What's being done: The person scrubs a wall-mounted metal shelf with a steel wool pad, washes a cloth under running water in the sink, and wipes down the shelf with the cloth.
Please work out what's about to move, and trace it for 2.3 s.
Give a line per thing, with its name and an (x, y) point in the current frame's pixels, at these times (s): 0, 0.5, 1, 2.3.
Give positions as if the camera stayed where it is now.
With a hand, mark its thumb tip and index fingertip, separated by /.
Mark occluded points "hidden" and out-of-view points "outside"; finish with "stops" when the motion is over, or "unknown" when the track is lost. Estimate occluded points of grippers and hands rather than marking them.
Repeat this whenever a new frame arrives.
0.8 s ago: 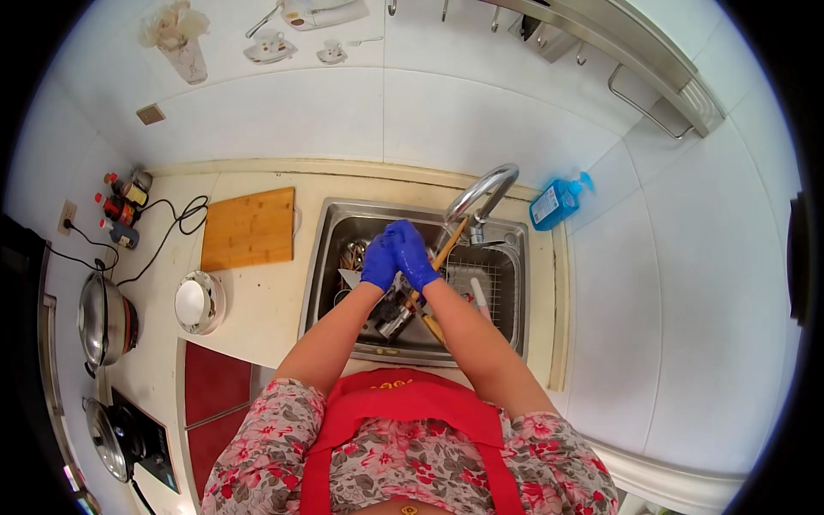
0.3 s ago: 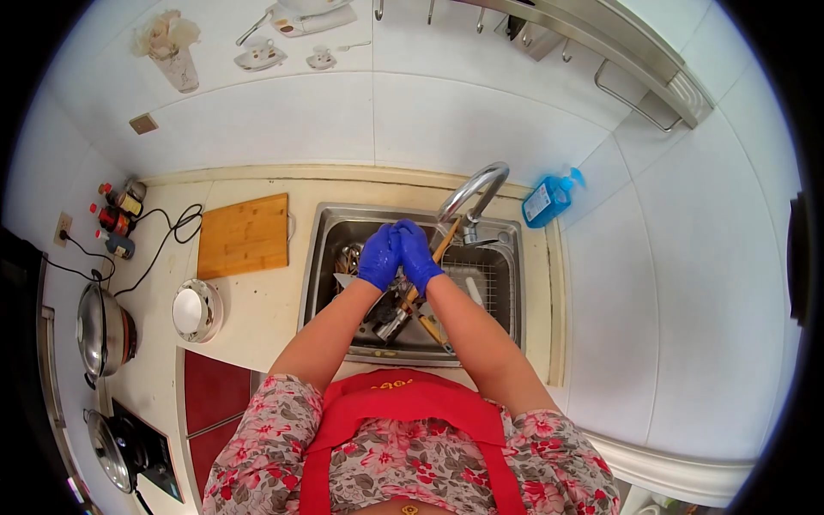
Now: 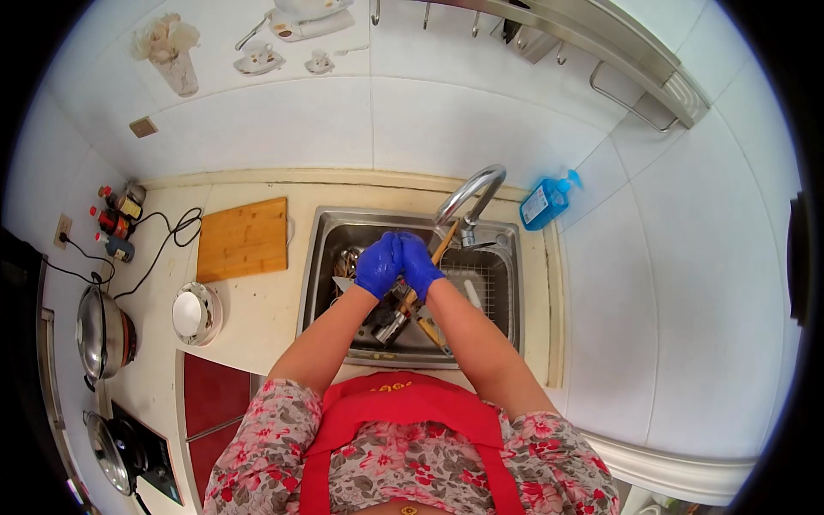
pink cloth: hidden (405, 255) (435, 260) (642, 87)
left hand: (400, 245)/(394, 240) (391, 254)/(380, 252) (394, 255)/(386, 246) (474, 63)/(494, 24)
right hand: (395, 235)/(387, 237) (423, 254)/(426, 253) (455, 233)/(453, 232) (619, 96)/(627, 86)

